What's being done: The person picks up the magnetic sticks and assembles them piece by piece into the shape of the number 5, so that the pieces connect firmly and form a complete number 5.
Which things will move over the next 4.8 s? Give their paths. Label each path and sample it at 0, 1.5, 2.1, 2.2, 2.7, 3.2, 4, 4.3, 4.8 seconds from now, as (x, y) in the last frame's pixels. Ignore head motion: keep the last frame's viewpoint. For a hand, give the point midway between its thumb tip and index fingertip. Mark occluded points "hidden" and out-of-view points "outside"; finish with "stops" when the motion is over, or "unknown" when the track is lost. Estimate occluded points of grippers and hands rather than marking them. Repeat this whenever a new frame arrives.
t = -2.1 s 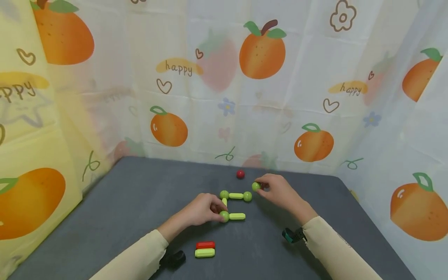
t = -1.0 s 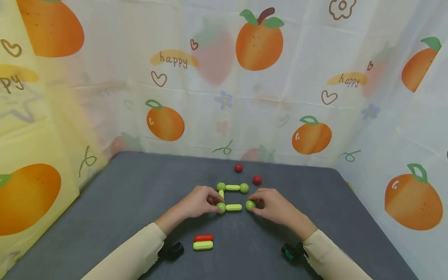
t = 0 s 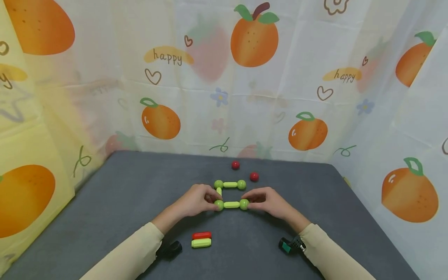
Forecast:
lime green magnetic stick: (201, 243) (202, 249) (208, 257) (208, 258) (227, 247) (242, 216) (246, 211) stops
left hand: (218, 204) (199, 248) (207, 261) (209, 262) (227, 247) (240, 217) (245, 214) stops

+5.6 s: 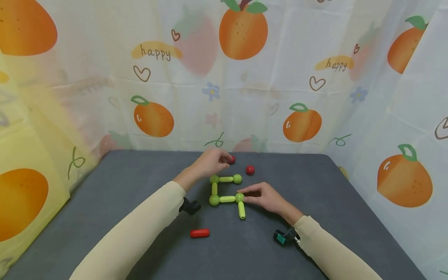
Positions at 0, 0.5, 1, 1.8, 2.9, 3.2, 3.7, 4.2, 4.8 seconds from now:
red magnetic ball: (232, 159) (232, 159) (232, 162) (231, 167) (239, 180) (237, 189) (239, 203) (241, 216) (242, 222)
left hand: (227, 164) (228, 158) (229, 162) (229, 165) (235, 181) (233, 189) (235, 204) (238, 217) (239, 222)

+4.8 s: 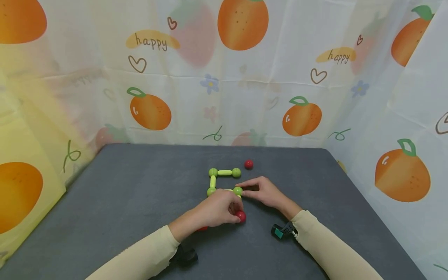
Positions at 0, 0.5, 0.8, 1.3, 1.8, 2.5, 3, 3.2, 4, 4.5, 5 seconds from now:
red magnetic stick: (202, 229) (202, 229) (202, 229) (200, 226) (219, 214) (228, 216) stops
left hand: (237, 217) (220, 211) (198, 221) (197, 226) (216, 214) (224, 216) (224, 216) (228, 203) (244, 165) (246, 171) (247, 171)
right hand: (234, 190) (236, 186) (244, 186) (234, 216) stops

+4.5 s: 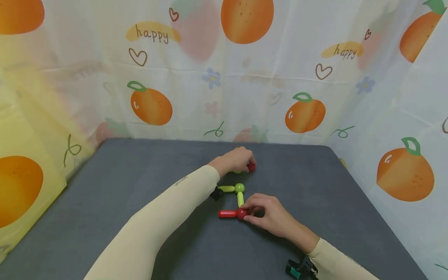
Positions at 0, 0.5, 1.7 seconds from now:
red magnetic ball: (251, 166) (251, 167) (209, 209)
left hand: (248, 168) (249, 168) (206, 208)

